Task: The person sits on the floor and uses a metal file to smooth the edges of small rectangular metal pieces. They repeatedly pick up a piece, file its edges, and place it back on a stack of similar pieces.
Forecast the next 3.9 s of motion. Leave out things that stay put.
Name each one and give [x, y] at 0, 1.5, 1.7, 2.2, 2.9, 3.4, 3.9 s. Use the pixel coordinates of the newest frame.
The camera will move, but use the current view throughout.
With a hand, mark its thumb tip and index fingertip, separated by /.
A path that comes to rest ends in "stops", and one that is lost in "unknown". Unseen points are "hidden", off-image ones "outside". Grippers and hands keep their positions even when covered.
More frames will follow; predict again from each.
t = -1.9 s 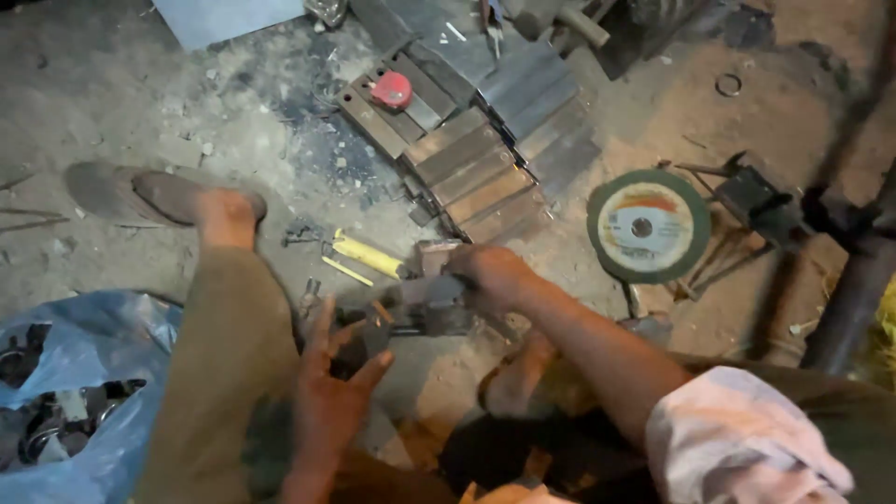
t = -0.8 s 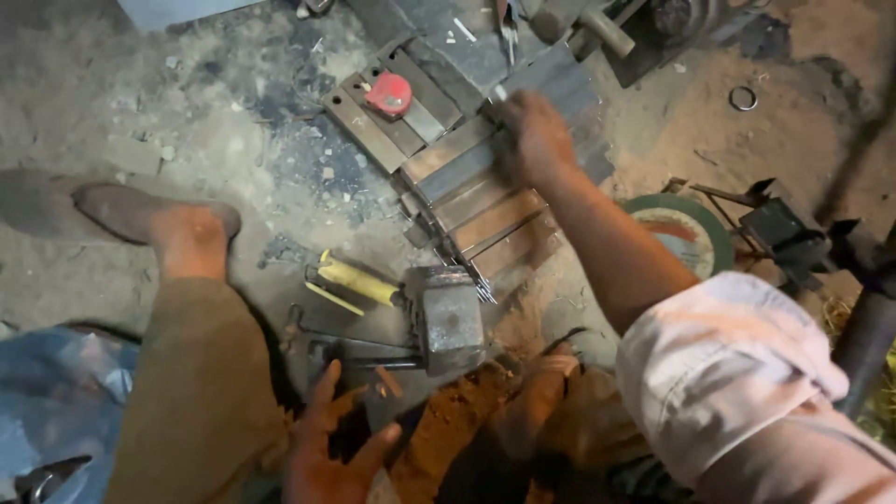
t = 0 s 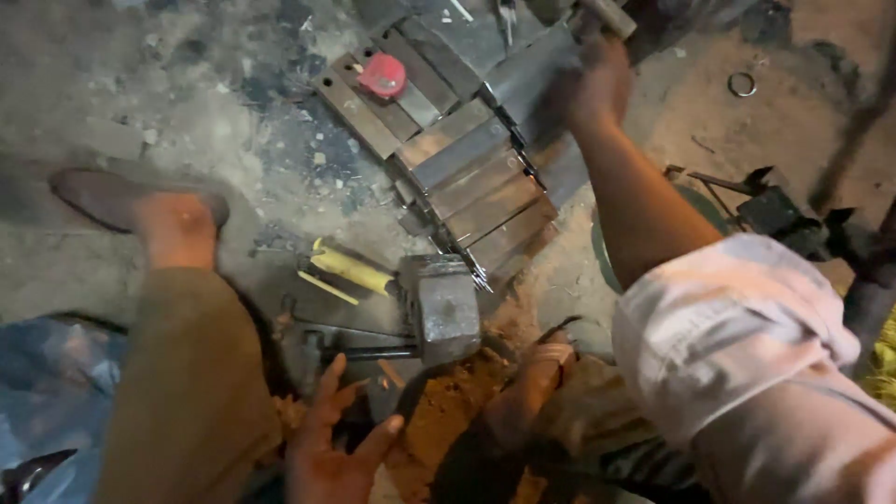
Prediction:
flat metal template strip with hole: [375, 396] [377, 393] [383, 398] [449, 331] [433, 330] [434, 322] [412, 311]
grey rectangular metal piece: [560, 101] [462, 254] [423, 328] [475, 314] [450, 335] hidden hidden
small white chalk piece: hidden hidden [447, 305] [550, 263] hidden hidden hidden
left hand: [398, 423]/[346, 362] [410, 402]/[371, 367] [410, 423]/[364, 363] [450, 355]/[448, 297] [394, 369]/[391, 307] [395, 356]/[397, 308] [380, 351]/[335, 294]
right hand: [577, 69]/[586, 56] [498, 279]/[491, 270] [465, 334]/[449, 320] [536, 299]/[537, 271] [484, 326]/[471, 289] [479, 320]/[470, 285] [478, 304]/[474, 284]

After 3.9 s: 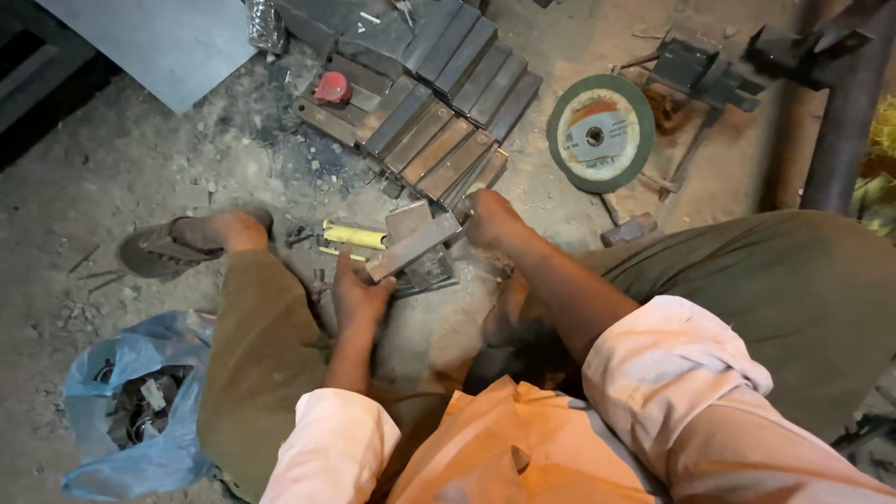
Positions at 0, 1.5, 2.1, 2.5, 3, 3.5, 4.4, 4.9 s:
left hand: [394, 279]/[351, 245] [390, 264]/[382, 222] [390, 272]/[379, 223] [393, 264]/[386, 228] [400, 290]/[364, 257] [390, 283]/[366, 259] [385, 285]/[364, 256] [395, 283]/[355, 249]
right hand: [469, 230]/[463, 216] [462, 230]/[446, 206] [457, 232]/[447, 214] [466, 228]/[452, 209] [491, 235]/[486, 223] [484, 239]/[485, 232] [478, 234]/[478, 227] [478, 243]/[480, 232]

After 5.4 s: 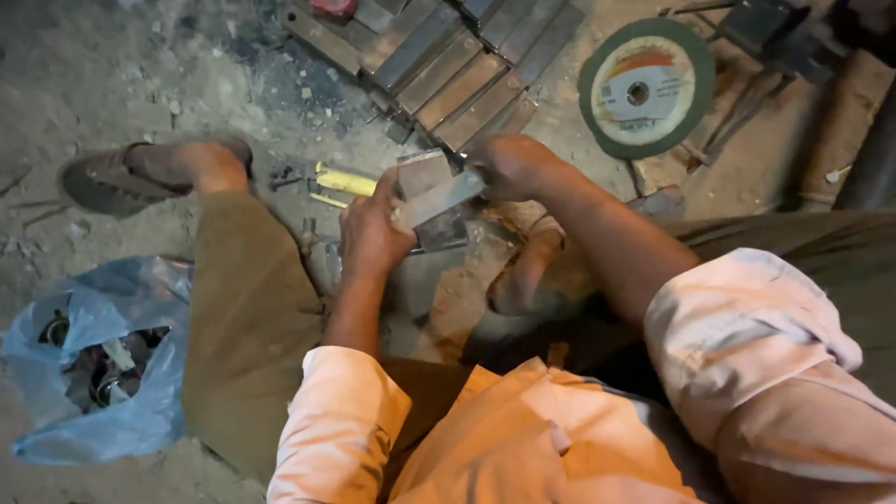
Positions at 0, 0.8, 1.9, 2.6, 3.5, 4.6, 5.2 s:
flat metal template strip with hole: [438, 200] [447, 182] [450, 181] [446, 186] [459, 184] [464, 182] [434, 196]
left hand: [402, 227]/[393, 168] [453, 200]/[447, 157] [451, 192]/[440, 132] [449, 189]/[438, 128] [454, 182]/[428, 122] [461, 174]/[430, 115] [458, 183]/[433, 118]
right hand: [485, 193]/[472, 170] [498, 169]/[488, 154] [476, 177]/[478, 168] [472, 174]/[466, 167] [474, 167]/[487, 163] [477, 170]/[494, 157] [479, 169]/[481, 164]

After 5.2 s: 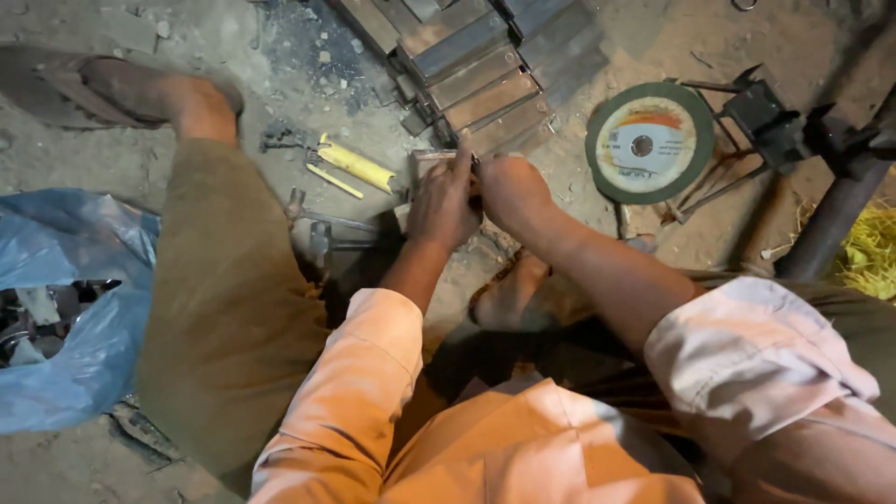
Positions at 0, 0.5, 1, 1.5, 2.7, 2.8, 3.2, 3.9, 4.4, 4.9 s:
flat metal template strip with hole: [442, 207] [486, 204] [504, 213] [413, 238] [384, 263] [389, 262] [393, 271] [411, 296] [445, 341] [425, 364]
grey rectangular metal piece: hidden hidden [512, 219] [459, 228] [454, 88] [464, 79] [496, 86] stops
small white chalk piece: hidden [496, 195] [570, 157] [458, 185] [480, 51] [520, 56] [527, 72] hidden hidden hidden
left hand: [467, 200]/[464, 130] [473, 206]/[470, 135] [465, 224]/[470, 161] [388, 264]/[323, 183] [393, 306]/[364, 253] [397, 306]/[361, 248] [399, 313]/[378, 269] [410, 315]/[380, 253] [429, 309]/[407, 250] [406, 342]/[387, 296]
right hand: [489, 191]/[491, 187] [502, 200]/[503, 193] [558, 160]/[555, 160] [464, 235]/[453, 197] [473, 99]/[472, 65] [473, 109]/[505, 60] [463, 123]/[521, 77] [631, 111]/[662, 73] [873, 120]/[894, 38] [599, 134]/[592, 110]

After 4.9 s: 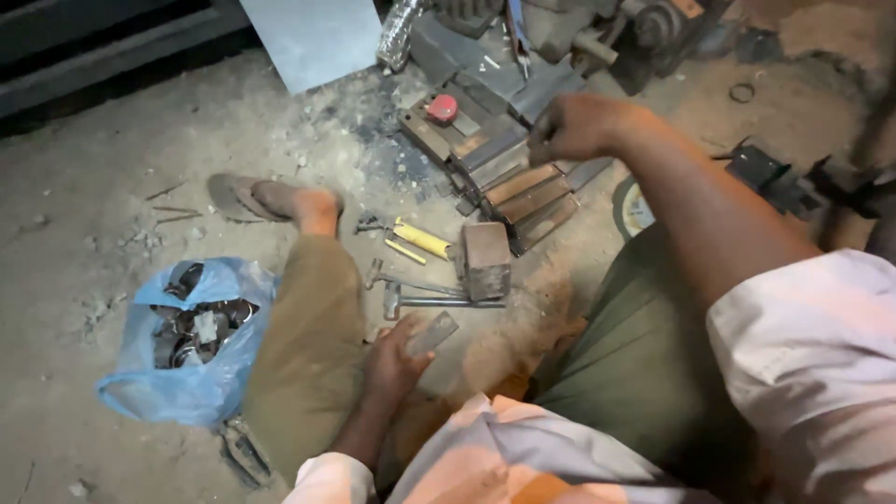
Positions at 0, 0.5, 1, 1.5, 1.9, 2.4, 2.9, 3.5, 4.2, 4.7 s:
flat metal template strip with hole: [430, 336] [467, 255] [470, 248] [459, 254] [464, 250] [469, 245] stops
small white chalk piece: hidden hidden hidden hidden [476, 201] [361, 132] [283, 151] [353, 214] [431, 284] [455, 330]
left hand: [431, 356]/[416, 315] [467, 272]/[462, 235] [461, 278]/[454, 237] [460, 289]/[448, 270] [476, 203]/[494, 197] [373, 131]/[367, 138] [289, 153]/[288, 166] [226, 186]/[239, 195] [435, 290]/[435, 306] [461, 338]/[462, 348]
right hand: [535, 164]/[536, 155] [532, 254]/[527, 239] [522, 252]/[515, 236] [508, 233]/[506, 221] [486, 208]/[487, 186] [381, 238]/[386, 235] [331, 385]/[312, 331] [363, 454]/[333, 428] [527, 337]/[491, 312] [594, 288]/[574, 255]

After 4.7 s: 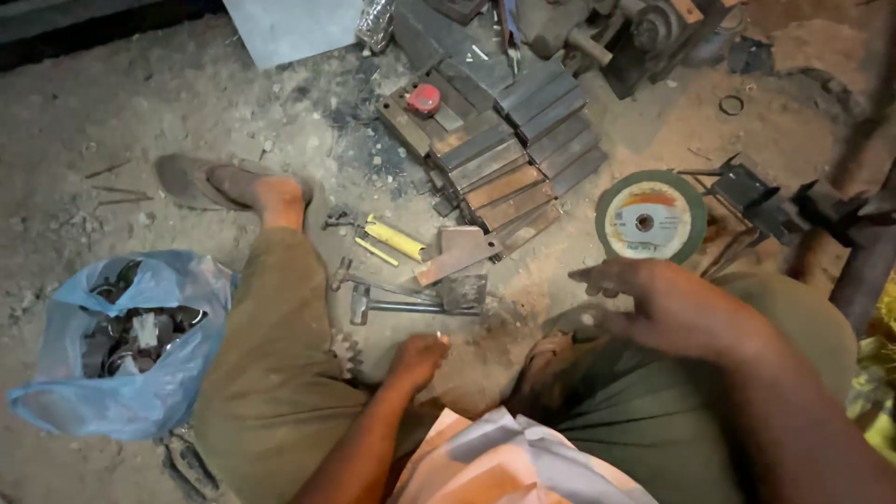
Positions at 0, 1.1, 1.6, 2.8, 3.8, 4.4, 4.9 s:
right hand: [597, 319]/[576, 280] [600, 320]/[577, 281] [586, 319]/[571, 275] [601, 324]/[589, 283] stops

